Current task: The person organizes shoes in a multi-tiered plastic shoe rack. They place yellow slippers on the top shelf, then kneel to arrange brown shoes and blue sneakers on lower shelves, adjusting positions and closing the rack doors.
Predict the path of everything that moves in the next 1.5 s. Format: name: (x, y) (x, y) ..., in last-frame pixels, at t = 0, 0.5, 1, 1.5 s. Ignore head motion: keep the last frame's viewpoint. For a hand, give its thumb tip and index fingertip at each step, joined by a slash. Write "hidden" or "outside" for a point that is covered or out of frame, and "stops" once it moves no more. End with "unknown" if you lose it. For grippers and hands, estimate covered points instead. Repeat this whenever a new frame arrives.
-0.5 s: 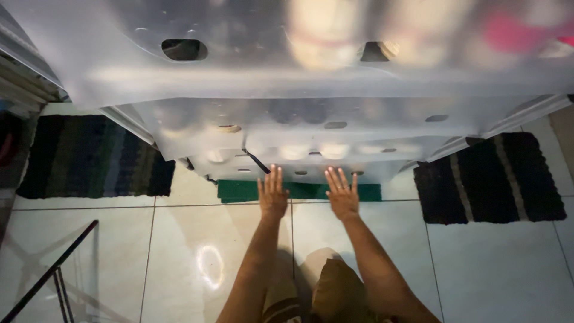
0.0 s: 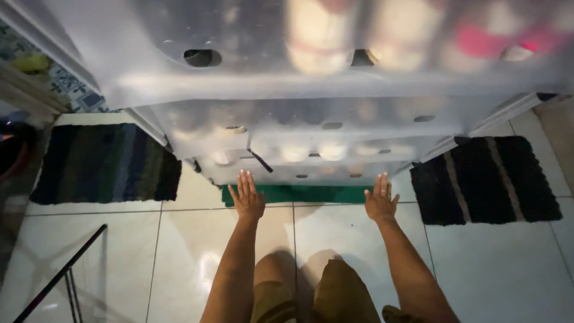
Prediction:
translucent plastic shoe rack door: (318, 40) (318, 40) (318, 40) (339, 21)
left hand: (263, 192)/(248, 171) (308, 167)/(301, 137) (330, 112)/(319, 74) (253, 77)/(221, 42)
right hand: (363, 190)/(377, 174) (324, 159)/(334, 130) (348, 103)/(374, 68) (434, 78)/(472, 44)

